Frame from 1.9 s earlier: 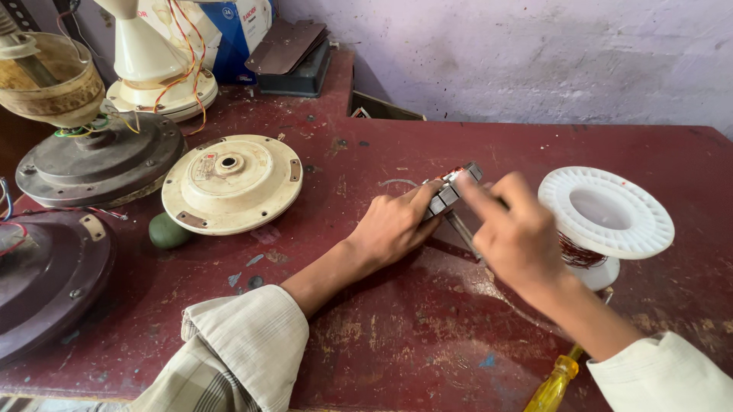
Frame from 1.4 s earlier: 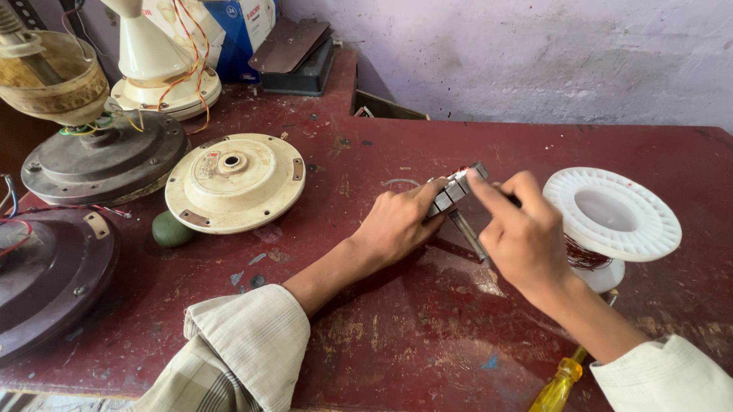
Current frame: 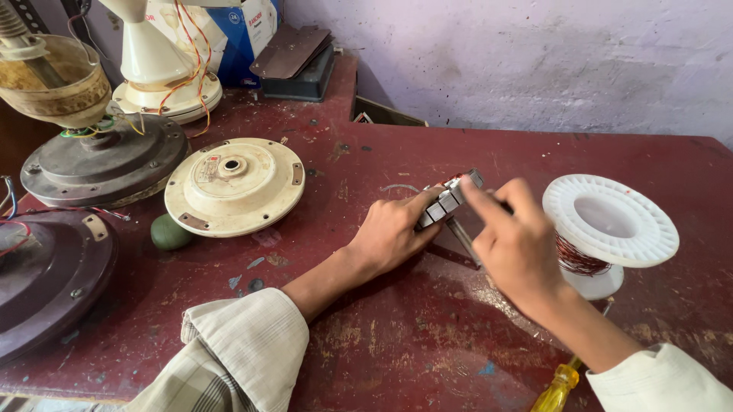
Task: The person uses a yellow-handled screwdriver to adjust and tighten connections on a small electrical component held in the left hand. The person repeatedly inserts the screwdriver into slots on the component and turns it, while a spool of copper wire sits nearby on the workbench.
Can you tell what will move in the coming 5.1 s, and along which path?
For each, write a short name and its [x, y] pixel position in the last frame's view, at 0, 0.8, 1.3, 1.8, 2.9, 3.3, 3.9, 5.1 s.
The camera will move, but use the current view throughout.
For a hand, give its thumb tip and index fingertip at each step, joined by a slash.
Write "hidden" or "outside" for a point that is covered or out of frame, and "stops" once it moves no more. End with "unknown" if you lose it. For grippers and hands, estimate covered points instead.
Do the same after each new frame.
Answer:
small green tube: [504, 207] [460, 229] [441, 241] [489, 218] [499, 211] [502, 208] [491, 214] [475, 235]
right hand: [490, 213]/[463, 183] [465, 236]/[433, 208] [449, 247]/[418, 229] [475, 227]/[450, 195] [501, 209]/[480, 173] [491, 217]/[465, 180] [477, 215]/[454, 188] [468, 228]/[437, 207]

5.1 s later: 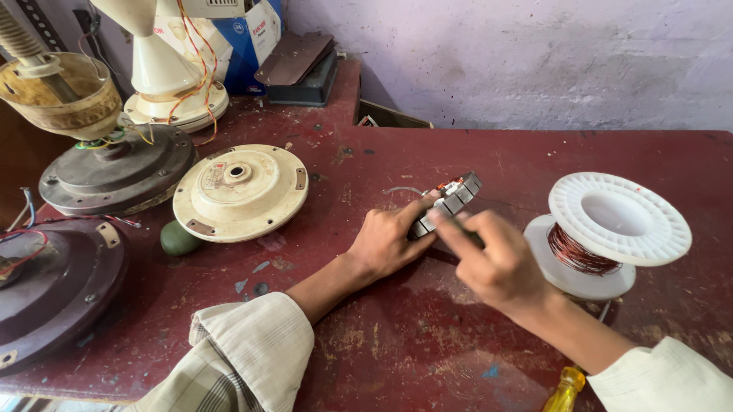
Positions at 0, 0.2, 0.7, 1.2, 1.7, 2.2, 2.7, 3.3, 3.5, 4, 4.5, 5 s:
metal fan stator with shaft: [448, 204] [445, 207] [452, 199] [445, 208] [446, 207] [445, 208] [444, 208] [448, 207] [445, 207] [443, 208] [434, 216] [447, 206]
small green tube: [472, 238] [509, 204] [459, 232] [497, 218] [505, 210] [513, 203] [497, 218] [437, 273] [445, 285] [445, 295] stops
right hand: [466, 231]/[433, 211] [495, 214]/[473, 177] [463, 243]/[431, 220] [486, 222]/[458, 193] [498, 210]/[476, 177] [501, 212]/[475, 178] [490, 223]/[461, 194] [452, 286]/[427, 276] [454, 283]/[439, 268] [453, 242]/[463, 239] [473, 224]/[455, 168] [491, 214]/[482, 194]

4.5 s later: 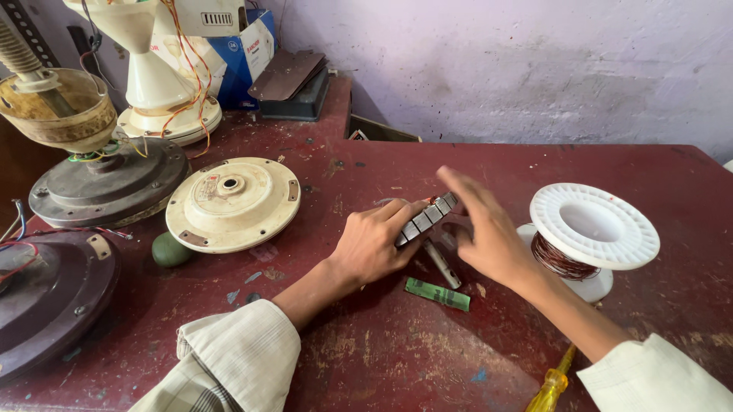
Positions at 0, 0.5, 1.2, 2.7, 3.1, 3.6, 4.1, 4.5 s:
metal fan stator with shaft: [426, 220] [438, 210] [441, 210] [436, 211] stops
yellow-handled screwdriver: [555, 381] [555, 381] [555, 381] [507, 218] [496, 216] [479, 232] [468, 245] [527, 215]
left hand: [419, 242]/[427, 199] [416, 230]/[414, 190] [434, 225]/[427, 199] [431, 231]/[426, 206] [416, 233]/[428, 199] [424, 237]/[427, 202] [429, 238]/[427, 204] [433, 229]/[419, 209]
right hand: [463, 228]/[445, 173] [481, 218]/[471, 198] [489, 240]/[475, 200] [475, 213]/[477, 206] [466, 222]/[464, 219] [455, 225]/[451, 225] [455, 242]/[443, 236] [494, 212]/[490, 205]

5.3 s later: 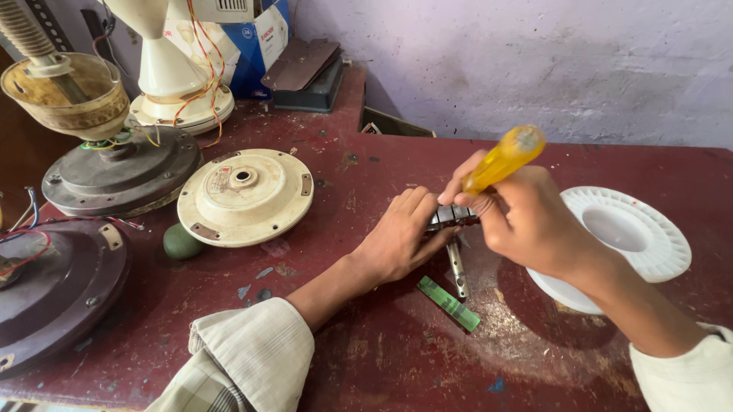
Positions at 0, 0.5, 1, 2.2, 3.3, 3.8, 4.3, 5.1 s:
yellow-handled screwdriver: [479, 180] [480, 155] [467, 186] [542, 116] [484, 159] [490, 142] [516, 145] [543, 200]
left hand: [450, 233]/[439, 210] [451, 231]/[441, 205] [451, 235]/[436, 207] [449, 228]/[445, 194] [463, 225]/[446, 204] [462, 224]/[452, 191] [464, 231]/[454, 194] [458, 229]/[461, 195]
right hand: [469, 193]/[457, 194] [462, 174]/[460, 173] [461, 199]/[448, 196] [509, 133]/[502, 132] [465, 184]/[460, 184] [472, 161]/[467, 163] [486, 157]/[471, 169] [524, 217]/[516, 222]

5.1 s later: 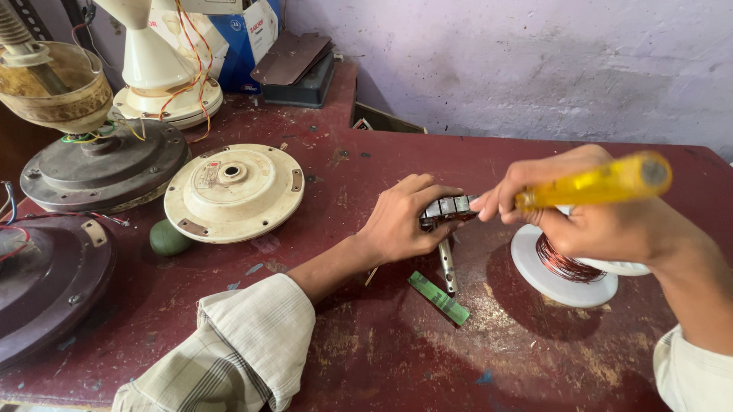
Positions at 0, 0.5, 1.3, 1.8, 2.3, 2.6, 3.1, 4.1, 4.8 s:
yellow-handled screwdriver: [541, 198] [536, 193] [529, 194] [517, 218] [570, 162] [538, 163] [530, 143] [525, 153] [518, 148]
left hand: [454, 227]/[457, 193] [459, 230]/[458, 193] [460, 224]/[456, 195] [456, 222]/[457, 191] [467, 224]/[461, 190] [445, 229]/[438, 193] [446, 228]/[440, 195] [456, 228]/[452, 195] [453, 226]/[452, 192]
right hand: [521, 215]/[513, 220] [491, 215]/[502, 215] [472, 212]/[484, 207] [479, 235]/[472, 227] [510, 180]/[516, 170] [491, 188]/[484, 175] [494, 167]/[497, 127] [483, 173]/[500, 169] [481, 160]/[494, 162]

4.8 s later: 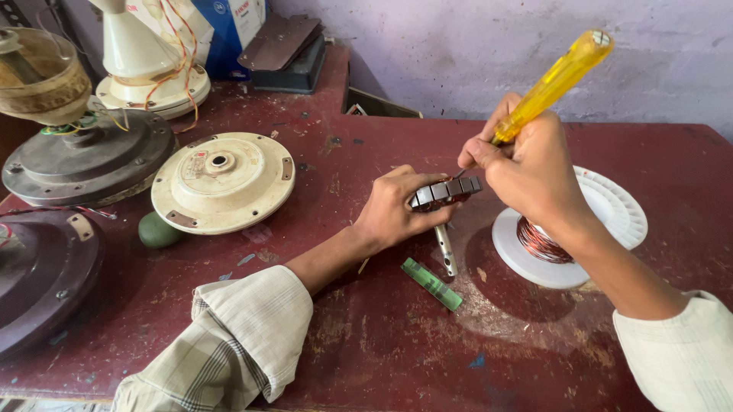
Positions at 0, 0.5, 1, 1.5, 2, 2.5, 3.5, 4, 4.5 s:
metal fan stator with shaft: [444, 193] [444, 193] [442, 193] [437, 195] [436, 195] [430, 197] [431, 201] [440, 204] [443, 199]
yellow-handled screwdriver: [510, 127] [555, 141] [541, 186] [504, 194] [512, 180] [492, 201] [488, 188] [529, 161] [581, 166]
left hand: [446, 210]/[445, 176] [445, 212]/[442, 178] [444, 211]/[442, 177] [443, 211]/[445, 174] [439, 212]/[445, 173] [436, 213]/[440, 175] [435, 223]/[440, 180] [448, 220]/[445, 191] [446, 218]/[447, 182]
right hand: [473, 142]/[486, 143] [511, 177]/[528, 172] [500, 209]/[512, 192] [468, 207]/[490, 202] [465, 197]/[484, 192] [462, 221]/[471, 213] [505, 195]/[480, 181] [503, 165]/[492, 171] [533, 199]/[517, 183]

